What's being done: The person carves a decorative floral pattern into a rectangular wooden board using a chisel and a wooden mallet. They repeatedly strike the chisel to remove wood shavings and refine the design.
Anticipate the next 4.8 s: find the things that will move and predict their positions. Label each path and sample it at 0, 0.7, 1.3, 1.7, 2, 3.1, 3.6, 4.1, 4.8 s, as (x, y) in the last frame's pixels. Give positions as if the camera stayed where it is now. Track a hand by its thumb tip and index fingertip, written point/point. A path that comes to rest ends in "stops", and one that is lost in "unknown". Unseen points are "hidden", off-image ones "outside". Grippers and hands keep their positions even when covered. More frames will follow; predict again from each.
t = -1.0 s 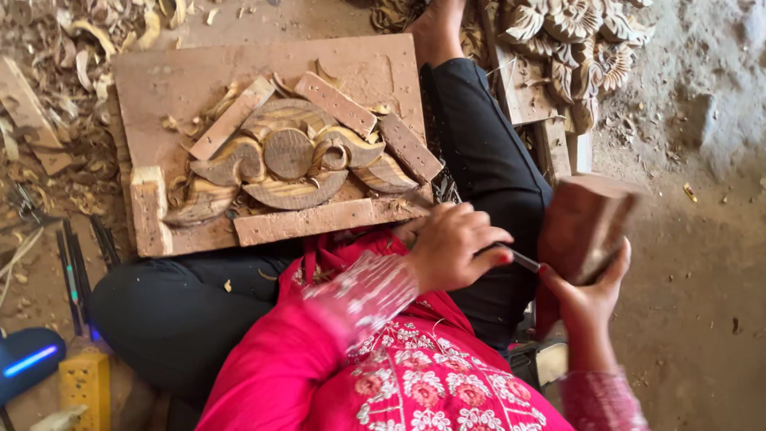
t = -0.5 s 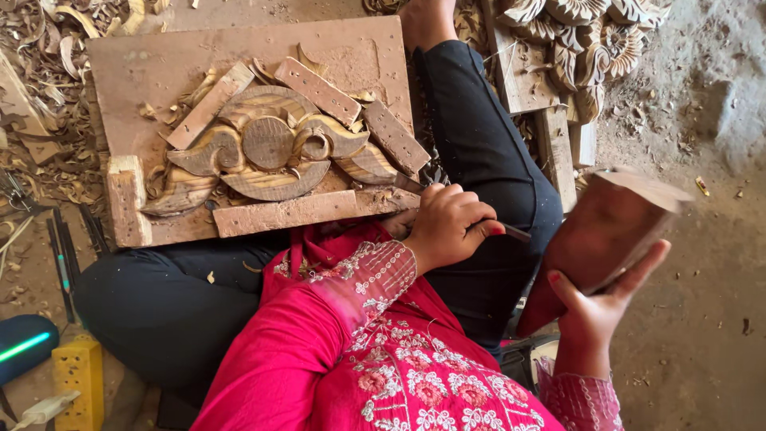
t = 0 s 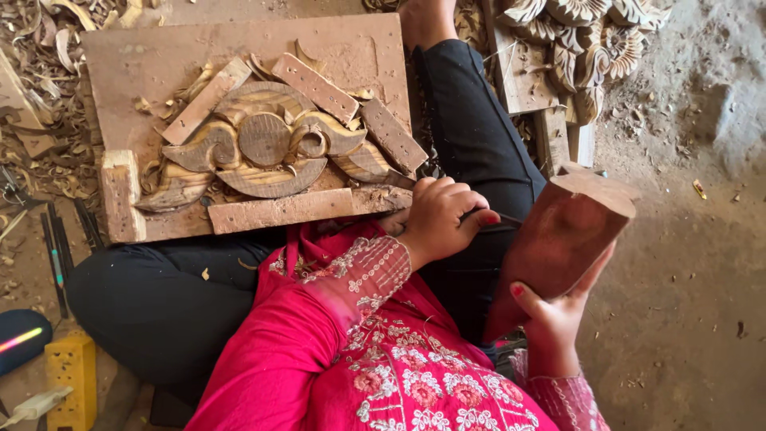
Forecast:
metal carving chisel: (464, 201) (459, 195) (449, 205) (450, 196) (445, 191) (424, 203) (411, 202) stops
wooden mallet: (560, 249) (592, 249) (633, 259) (577, 254) (573, 242) (587, 251) (496, 248) (520, 294) (628, 341)
left hand: (499, 221)/(480, 216) (492, 218)/(472, 213) (491, 229)/(469, 223) (488, 221)/(469, 215) (482, 211)/(461, 207) (462, 236)/(442, 226) (450, 232)/(430, 221) (436, 228)/(419, 220) (446, 229)/(417, 220)
right hand: (530, 294)/(598, 241) (533, 284)/(579, 228) (571, 297)/(637, 251) (524, 291)/(587, 233) (506, 285)/(592, 230) (522, 300)/(592, 244) (460, 307)/(540, 243) (457, 314)/(536, 268) (483, 315)/(575, 266)

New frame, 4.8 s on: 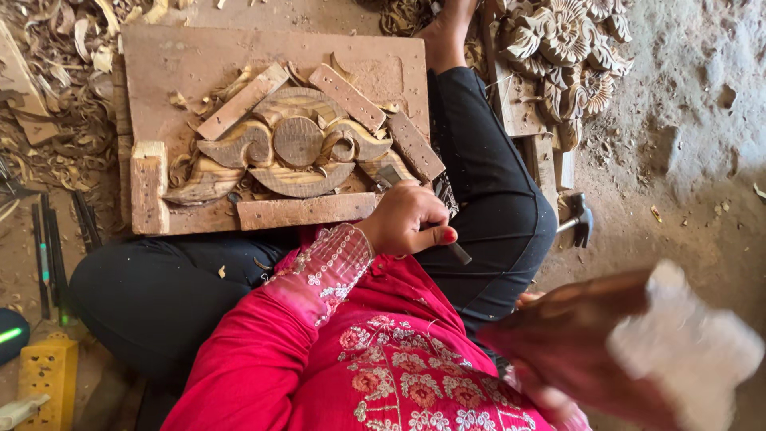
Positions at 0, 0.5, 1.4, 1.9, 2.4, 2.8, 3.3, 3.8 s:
metal carving chisel: (425, 215) (419, 212) (435, 212) (438, 205) (430, 191) (438, 213) (431, 197) (447, 200)
wooden mallet: (622, 347) (483, 264) (564, 274) (546, 261) (517, 233) (568, 250) (519, 228) (578, 250)
left hand: (456, 238)/(425, 230) (449, 223)/(427, 218) (474, 234)/(449, 223) (478, 219)/(451, 212) (475, 195)/(450, 194) (480, 232)/(451, 217) (471, 198)/(446, 197) (490, 221)/(457, 210)
right hand: (485, 323)/(572, 277) (461, 324)/(543, 278) (513, 314)/(619, 284) (491, 306)/(565, 256) (489, 292)/(576, 241) (525, 296)/(621, 253) (487, 285)/(578, 228) (531, 293)/(628, 253)

